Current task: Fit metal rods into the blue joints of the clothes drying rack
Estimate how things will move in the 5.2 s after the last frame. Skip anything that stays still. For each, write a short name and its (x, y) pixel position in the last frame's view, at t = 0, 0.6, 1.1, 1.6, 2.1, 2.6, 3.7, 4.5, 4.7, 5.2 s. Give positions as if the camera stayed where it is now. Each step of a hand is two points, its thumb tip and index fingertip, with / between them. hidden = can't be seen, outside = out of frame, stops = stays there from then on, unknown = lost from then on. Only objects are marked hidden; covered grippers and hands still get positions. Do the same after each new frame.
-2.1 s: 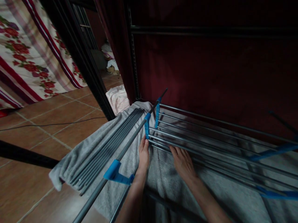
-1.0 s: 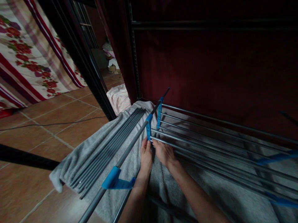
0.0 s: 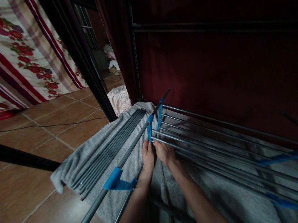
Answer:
metal drying rack with blue joints: (201, 153) (202, 154) (204, 154) (205, 154) (206, 154) (203, 155) (214, 155) (217, 157) (214, 154) (208, 151)
left hand: (150, 142)/(150, 137) (151, 142)/(151, 137) (151, 130)/(151, 125) (150, 128)/(154, 127) (151, 127)/(154, 127) (152, 128)/(153, 128) (170, 136)/(177, 121) (183, 140)/(195, 128) (242, 162)/(254, 150) (293, 179)/outside
right hand: (155, 143)/(152, 140) (155, 148)/(152, 141) (171, 139)/(167, 133) (170, 134)/(168, 129) (171, 135)/(167, 129) (171, 135)/(166, 130) (173, 133)/(168, 127) outside outside outside

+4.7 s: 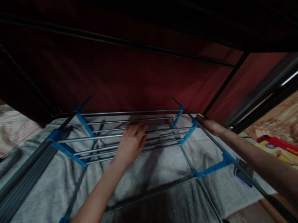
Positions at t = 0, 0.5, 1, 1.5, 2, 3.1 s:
left hand: (145, 137)/(149, 126) (173, 132)/(176, 131) stops
right hand: (196, 116)/(193, 121) (192, 119)/(188, 122) stops

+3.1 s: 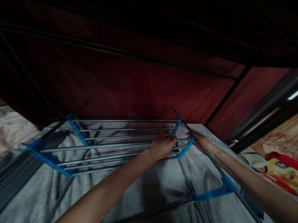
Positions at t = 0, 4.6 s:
metal drying rack with blue joints: (132, 151) (126, 154)
left hand: (170, 144)/(173, 143) (59, 148)/(42, 150)

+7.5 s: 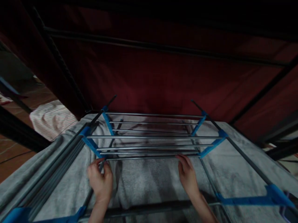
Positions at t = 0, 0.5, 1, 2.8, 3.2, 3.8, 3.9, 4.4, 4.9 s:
left hand: (105, 164)/(103, 160) (104, 154)/(100, 149) (100, 153)/(98, 148) (145, 155)/(149, 151) (148, 154)/(151, 152) (146, 157)/(153, 151) (143, 159)/(149, 153) (103, 167)/(104, 160) (106, 164)/(107, 162)
right hand: (180, 164)/(174, 157) (141, 156)/(134, 148) (113, 152)/(108, 150) (199, 159)/(205, 155) unknown

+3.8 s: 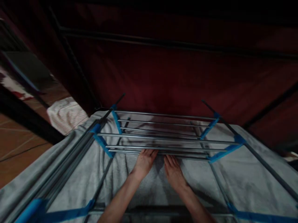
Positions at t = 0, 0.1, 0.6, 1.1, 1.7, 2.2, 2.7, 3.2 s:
left hand: (153, 157)/(160, 152) (150, 159)/(156, 154) (111, 163)/(112, 157) (114, 161)/(115, 159) (114, 160)/(113, 158) (145, 160)/(149, 154) unknown
right hand: (168, 168)/(162, 158) (164, 165)/(158, 157) (153, 162)/(149, 159) (153, 163)/(149, 160) (152, 161)/(147, 158) (167, 173)/(161, 165) (212, 165)/(211, 161) (212, 164)/(210, 160)

